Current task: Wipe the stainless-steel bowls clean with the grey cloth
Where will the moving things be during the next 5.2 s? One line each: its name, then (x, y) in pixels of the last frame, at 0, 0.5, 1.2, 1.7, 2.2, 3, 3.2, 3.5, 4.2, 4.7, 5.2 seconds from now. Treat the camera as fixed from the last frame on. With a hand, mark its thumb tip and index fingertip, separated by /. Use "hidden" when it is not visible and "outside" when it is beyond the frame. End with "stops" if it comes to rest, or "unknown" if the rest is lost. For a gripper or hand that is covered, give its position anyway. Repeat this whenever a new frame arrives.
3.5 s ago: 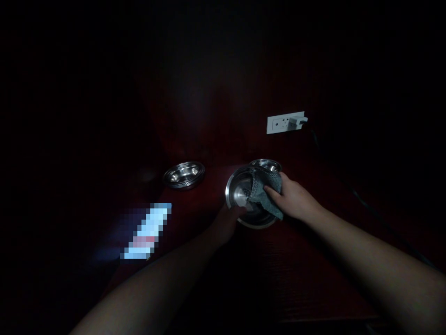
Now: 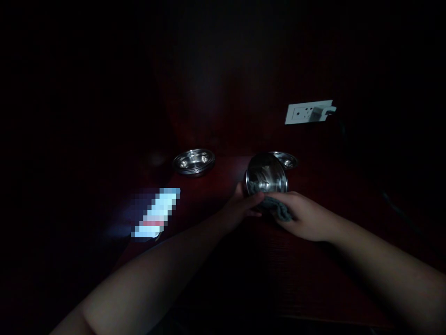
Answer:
grey cloth: (275, 207) (271, 208) (270, 207) (271, 209) (269, 194) (268, 207) (268, 207) (268, 207) (271, 202) (272, 194) (267, 194)
left hand: (262, 193)/(257, 182) (250, 182)/(260, 191) (256, 187)/(258, 182) (250, 183)/(258, 184) (251, 182)/(257, 184) (245, 181)/(262, 192) (246, 181)/(263, 191) (245, 181)/(263, 192) (248, 181)/(261, 187) (258, 195)/(256, 185) (258, 205)/(263, 189)
right hand: (275, 216)/(259, 212) (274, 222)/(254, 215) (272, 220)/(259, 218) (276, 218)/(261, 219) (278, 211)/(258, 196) (276, 219)/(261, 219) (276, 217)/(263, 220) (273, 217)/(255, 203) (280, 213)/(266, 212) (278, 209)/(261, 191) (280, 210)/(258, 186)

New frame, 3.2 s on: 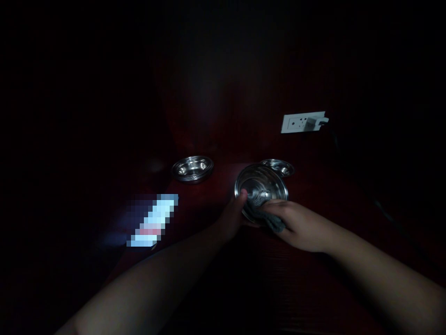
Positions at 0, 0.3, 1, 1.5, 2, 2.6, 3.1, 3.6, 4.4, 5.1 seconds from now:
stainless-steel bowl: (261, 193) (261, 192) (262, 194) (261, 194) (265, 197) (267, 200) (271, 207) (265, 188) (263, 191) (260, 190)
grey cloth: (266, 215) (265, 215) (268, 209) (269, 202) (265, 202) (267, 217) (271, 216) (271, 207) (264, 215) (266, 203)
left hand: (244, 189)/(260, 199) (243, 189)/(261, 199) (246, 189)/(259, 195) (255, 203)/(254, 193) (255, 213)/(261, 197) (253, 196)/(266, 201) (262, 203)/(270, 198) (255, 198)/(256, 190) (241, 187)/(261, 195) (239, 185)/(258, 192)
right hand: (273, 226)/(261, 228) (271, 226)/(253, 211) (277, 221)/(264, 220) (276, 217)/(259, 198) (277, 218)/(255, 194) (275, 226)/(253, 224) (277, 220)/(274, 226) (267, 213)/(262, 219) (267, 223)/(254, 222) (272, 216)/(257, 202)

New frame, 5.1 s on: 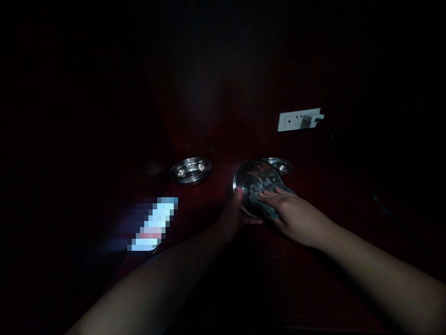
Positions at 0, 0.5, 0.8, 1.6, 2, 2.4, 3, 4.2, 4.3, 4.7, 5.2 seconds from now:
grey cloth: (266, 202) (262, 214) (261, 213) (267, 209) (271, 207) (286, 181) (264, 218) (264, 217) (264, 217) (265, 215) (266, 214)
left hand: (238, 185)/(257, 191) (233, 185)/(260, 193) (235, 185)/(262, 195) (237, 186)/(261, 197) (237, 186)/(261, 195) (237, 186)/(260, 191) (236, 185)/(265, 195) (238, 185)/(263, 195) stops
right hand: (272, 214)/(256, 201) (268, 224)/(243, 211) (268, 224)/(243, 211) (266, 216)/(261, 223) (281, 210)/(268, 209) (299, 171)/(290, 163) (268, 226)/(245, 211) (269, 228)/(246, 211) (269, 228)/(246, 211) (272, 227)/(253, 220) unknown

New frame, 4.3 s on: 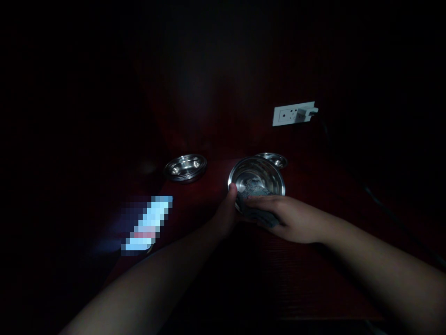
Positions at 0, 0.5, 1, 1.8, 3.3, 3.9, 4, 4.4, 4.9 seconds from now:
grey cloth: (259, 212) (259, 210) (260, 209) (262, 207) (258, 210) (257, 209) (260, 206) (262, 197) (255, 204)
left hand: (232, 181)/(258, 191) (233, 183)/(257, 192) (235, 182)/(256, 190) (253, 196)/(254, 191) (242, 186)/(256, 196) (241, 184)/(256, 198) (241, 183)/(254, 195) (245, 186)/(253, 192) (238, 185)/(252, 189)
right hand: (264, 223)/(240, 207) (267, 222)/(248, 216) unknown

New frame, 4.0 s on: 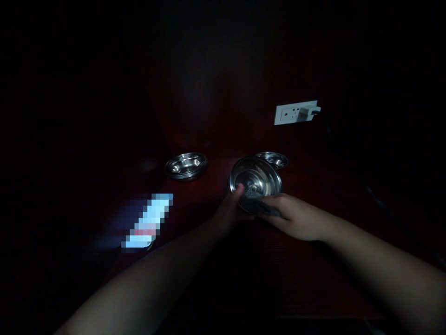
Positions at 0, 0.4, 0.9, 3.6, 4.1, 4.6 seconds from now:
grey cloth: (260, 206) (262, 196) (256, 203) (258, 208) stops
left hand: (241, 182)/(255, 194) (245, 185)/(253, 191) (239, 184)/(253, 188) (245, 186)/(249, 188) stops
right hand: (263, 218)/(250, 218) (268, 210)/(256, 199) (256, 214)/(246, 217) (260, 221)/(254, 213) stops

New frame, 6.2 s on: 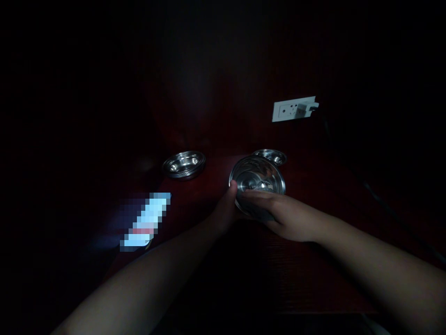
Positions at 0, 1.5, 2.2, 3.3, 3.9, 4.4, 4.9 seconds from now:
grey cloth: (255, 207) (266, 179) (260, 207) (263, 204) (254, 199) (257, 212) (260, 197)
right hand: (261, 216)/(237, 199) (276, 195)/(259, 174) (263, 215)/(245, 212) (258, 210)/(244, 204) (260, 214)/(243, 186) (267, 219)/(240, 213) (265, 211)/(246, 208)

